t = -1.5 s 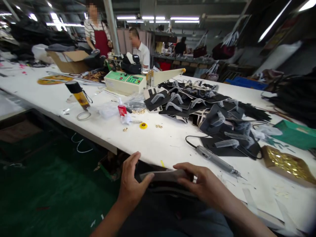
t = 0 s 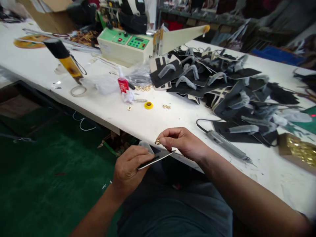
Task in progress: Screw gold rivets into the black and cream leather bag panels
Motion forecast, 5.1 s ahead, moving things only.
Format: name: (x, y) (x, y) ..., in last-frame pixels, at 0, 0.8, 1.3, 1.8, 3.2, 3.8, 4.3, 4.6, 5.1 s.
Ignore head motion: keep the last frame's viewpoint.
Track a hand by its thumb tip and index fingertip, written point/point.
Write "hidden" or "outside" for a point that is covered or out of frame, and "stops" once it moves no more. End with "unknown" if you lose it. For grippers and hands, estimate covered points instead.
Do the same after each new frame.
black and cream leather bag panel: (156, 158) (234, 208) (235, 210) (227, 203) (196, 175) (197, 175) (193, 172) (191, 170) (194, 169)
gold metal clasp: (157, 141) (232, 190) (229, 191) (228, 189) hidden hidden hidden hidden hidden
left hand: (151, 161)/(155, 158) (225, 200)/(235, 203) (225, 201)/(239, 206) (220, 195)/(236, 199) (209, 151)/(205, 147) (202, 149)/(202, 149) (204, 151)/(208, 145) (203, 152)/(206, 148) (203, 153)/(200, 150)
right hand: (160, 142)/(158, 143) (238, 191)/(230, 191) (234, 193)/(228, 194) (237, 196)/(225, 192) (214, 151)/(215, 157) (208, 151)/(210, 156) (209, 151)/(208, 154) (209, 150)/(207, 151) (253, 169)/(249, 166)

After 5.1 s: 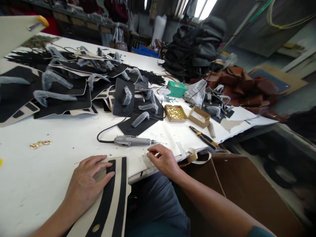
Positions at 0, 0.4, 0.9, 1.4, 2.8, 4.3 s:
black and cream leather bag panel: (106, 201) (107, 198) (103, 207) (104, 205) (107, 207) (110, 203)
grey electric screwdriver: (133, 141) (133, 141) (133, 141) (133, 141) (133, 141) (110, 138)
right hand: (149, 153)/(147, 151) (181, 137)/(180, 137) (178, 136)/(179, 137) (132, 161)/(133, 162) (107, 167)/(110, 168) (77, 160)/(95, 159)

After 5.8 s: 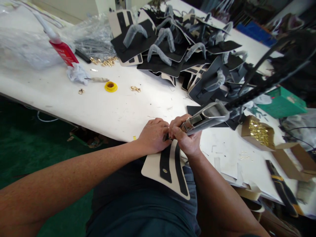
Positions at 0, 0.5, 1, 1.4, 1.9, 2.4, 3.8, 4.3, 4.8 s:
black and cream leather bag panel: (167, 166) (168, 167) (167, 165) (167, 166) (172, 170) (170, 170) (178, 173) (167, 185) (177, 178)
grey electric screwdriver: hidden (209, 120) (202, 117) (209, 124) (220, 127) (228, 128) (187, 125) stops
left hand: (171, 138)/(170, 133) (171, 139)/(170, 135) (171, 139)/(170, 133) (170, 138)/(164, 124) (176, 140)/(169, 136) (176, 141)/(172, 139) (177, 159)/(184, 160) (170, 166)/(177, 168) (167, 178)/(178, 179)

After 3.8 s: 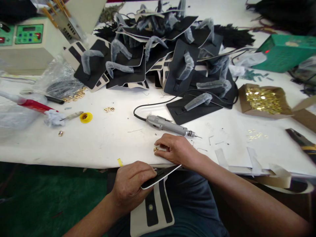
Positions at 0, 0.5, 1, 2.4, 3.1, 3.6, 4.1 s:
black and cream leather bag panel: (154, 196) (140, 219) (135, 216) outside (155, 235) (156, 236) outside
gold metal clasp: (156, 150) (152, 151) (147, 156) (147, 216) (151, 215) (153, 213) (158, 233)
left hand: (155, 176)/(160, 177) (144, 191)/(146, 194) (126, 217)/(131, 220) (142, 231)/(148, 226) (145, 223)/(152, 229) (145, 229)/(151, 227) outside
right hand: (156, 152)/(155, 147) (156, 152)/(151, 148) (147, 162)/(150, 158) (150, 221)/(147, 218) outside/(146, 221) (164, 221)/(146, 220) outside/(159, 234)

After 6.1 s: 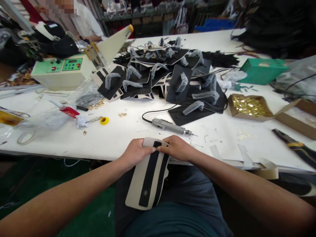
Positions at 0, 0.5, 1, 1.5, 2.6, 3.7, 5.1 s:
grey electric screwdriver: (170, 127) (170, 127) (170, 127) (170, 127) (170, 127) (164, 112) (142, 122)
right hand: (158, 148)/(163, 154) (159, 144)/(162, 148) (159, 144)/(162, 147) (158, 145)/(161, 146) (157, 146)/(161, 146) (168, 109)/(162, 116) (141, 130)/(148, 133)

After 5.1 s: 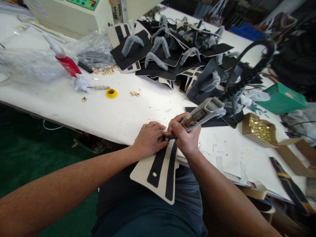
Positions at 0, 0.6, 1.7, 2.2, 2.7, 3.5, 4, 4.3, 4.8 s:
black and cream leather bag panel: (157, 169) (156, 168) (167, 151) (161, 162) (163, 178) (187, 227) (158, 163) (154, 146) (151, 140)
grey electric screwdriver: (198, 117) (198, 119) (230, 121) (184, 120) (219, 147) stops
gold metal clasp: hidden hidden hidden hidden hidden outside (169, 177) (175, 172) (172, 169)
left hand: (167, 142)/(168, 137) (167, 143)/(167, 137) (175, 148)/(170, 127) (170, 144)/(159, 116) (179, 150)/(164, 126) (142, 173)/(161, 166) (157, 177)/(157, 164) (157, 171)/(159, 163) (157, 169)/(159, 172)
right hand: (172, 122)/(174, 127) (170, 126)/(173, 130) (194, 125)/(180, 116) (179, 124)/(179, 117) (186, 145)/(186, 134) outside outside/(193, 198) (178, 178)/(176, 170) (170, 174)/(175, 180)

